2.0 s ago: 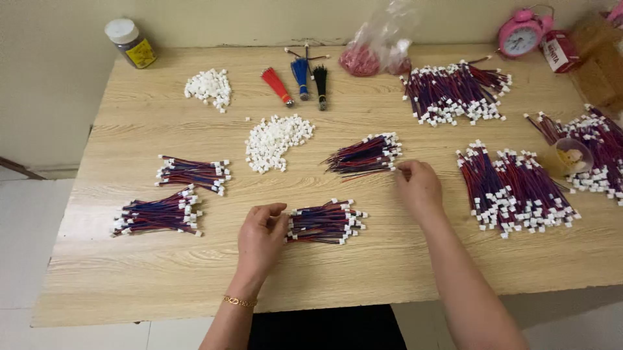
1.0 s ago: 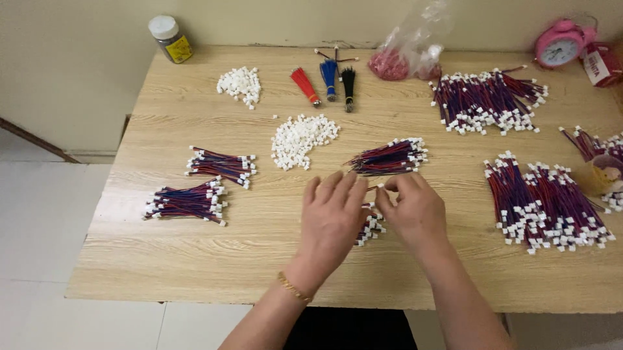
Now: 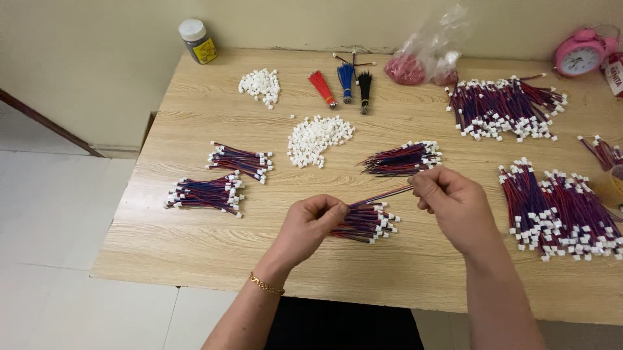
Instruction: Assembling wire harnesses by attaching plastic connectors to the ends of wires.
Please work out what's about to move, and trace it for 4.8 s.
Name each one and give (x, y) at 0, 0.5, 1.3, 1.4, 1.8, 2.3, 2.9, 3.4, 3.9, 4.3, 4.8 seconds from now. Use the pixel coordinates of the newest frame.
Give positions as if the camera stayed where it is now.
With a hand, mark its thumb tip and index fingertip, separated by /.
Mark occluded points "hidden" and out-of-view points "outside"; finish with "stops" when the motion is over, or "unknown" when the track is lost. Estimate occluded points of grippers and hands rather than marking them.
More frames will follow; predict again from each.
red, blue and black wire harness: (380, 196) (357, 206) (355, 204) (355, 204) (354, 201) (351, 203) (354, 200) (351, 204) (351, 205) (349, 206) (345, 203)
right hand: (420, 177)/(414, 183) (363, 207)/(361, 210) (365, 206)/(363, 208) (364, 205)/(363, 206) (363, 202)/(360, 203) (358, 204)/(353, 202) (359, 202)/(357, 201) (357, 206)/(356, 205) (357, 209)/(356, 209) (356, 212)/(355, 213) (347, 202)/(348, 205)

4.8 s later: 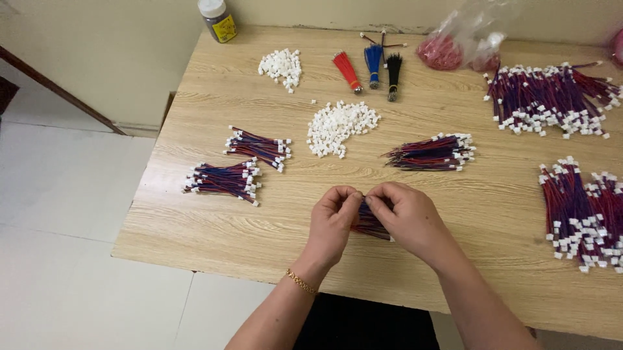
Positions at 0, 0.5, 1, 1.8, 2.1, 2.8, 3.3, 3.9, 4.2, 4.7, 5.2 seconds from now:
red, blue and black wire harness: (366, 197) (383, 191) (383, 197) (367, 213) stops
left hand: (358, 196)/(360, 199) (346, 163)/(340, 157) (348, 178)/(345, 175) (350, 204)/(359, 199) stops
right hand: (369, 198)/(369, 200) (389, 198)/(385, 198) (389, 200)/(386, 201) (374, 216)/(373, 219) (374, 216)/(373, 222) (374, 215)/(374, 218) (373, 217)/(378, 220) stops

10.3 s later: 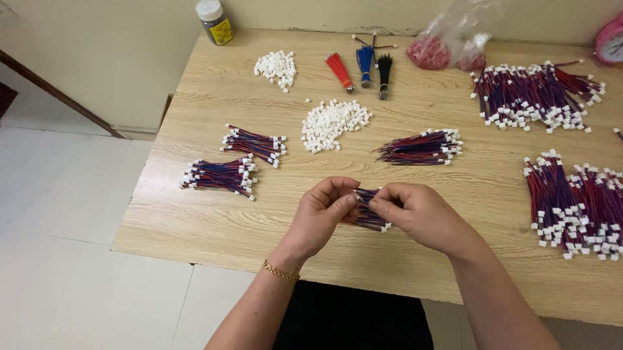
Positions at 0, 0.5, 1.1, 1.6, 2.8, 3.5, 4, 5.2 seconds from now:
red, blue and black wire harness: hidden hidden hidden hidden hidden (409, 158) (412, 168) (305, 184)
left hand: (354, 198)/(357, 185) (348, 194)/(351, 182) (353, 197)/(352, 184) (353, 199)/(355, 184) (335, 200)/(340, 195) (335, 187)/(338, 174) (355, 191)/(358, 174) (304, 190)/(308, 184)
right hand: (373, 204)/(375, 212) (376, 200)/(365, 200) (369, 199)/(366, 201) (366, 201)/(366, 203) (440, 170)/(442, 163) (440, 169)/(443, 161) (442, 164)/(448, 160) (362, 224)/(373, 179)

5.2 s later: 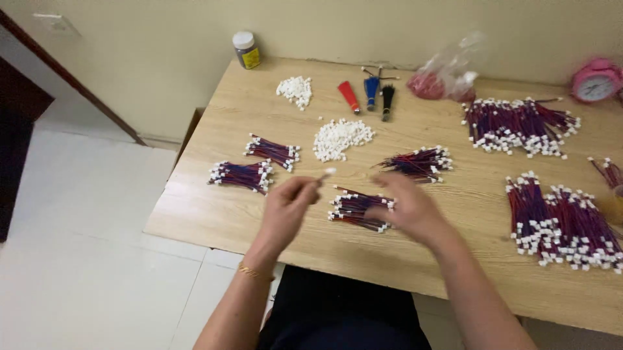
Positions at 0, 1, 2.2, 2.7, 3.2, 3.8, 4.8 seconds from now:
red, blue and black wire harness: (317, 181) (185, 223) (373, 162) (363, 169) (380, 179) (375, 180) (366, 183)
bundle of wire harnesses with white connectors: (361, 209) (239, 214) (238, 190) stops
left hand: (317, 185)/(320, 181) (183, 228)/(191, 227) (342, 174)/(345, 176) (359, 171)/(360, 172) (365, 176)/(365, 176) (368, 178)/(367, 181) (357, 183)/(358, 186)
right hand: (363, 218)/(374, 182) (227, 214)/(220, 200) (400, 147)/(400, 158) (366, 170)/(363, 173) (384, 184)/(382, 183) (382, 180)/(380, 185) (369, 182)/(367, 182)

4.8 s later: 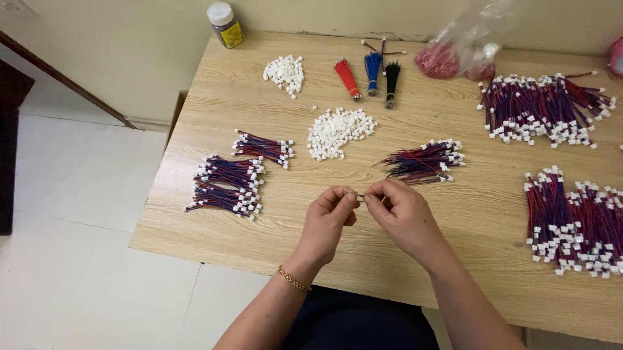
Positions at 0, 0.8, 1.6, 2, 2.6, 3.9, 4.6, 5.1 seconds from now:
red, blue and black wire harness: (363, 196) (360, 198) (371, 194) (368, 203) (370, 204) (358, 214) (369, 205) (364, 210)
small white plastic connector: hidden hidden hidden (351, 194) (363, 202) (353, 211) (357, 204) (358, 208)
left hand: (353, 194)/(355, 196) (348, 199)/(353, 200) (327, 166)/(321, 163) (352, 198)/(348, 189) (361, 208)/(360, 200) (348, 213)/(352, 212) (350, 203)/(356, 197) (352, 208)/(357, 205)
right hand: (366, 198)/(364, 198) (363, 201)/(362, 200) (376, 199)/(375, 196) (373, 204)/(372, 205) (375, 203)/(374, 204) (361, 213)/(359, 214) (377, 212)/(375, 212) (370, 213)/(370, 215)

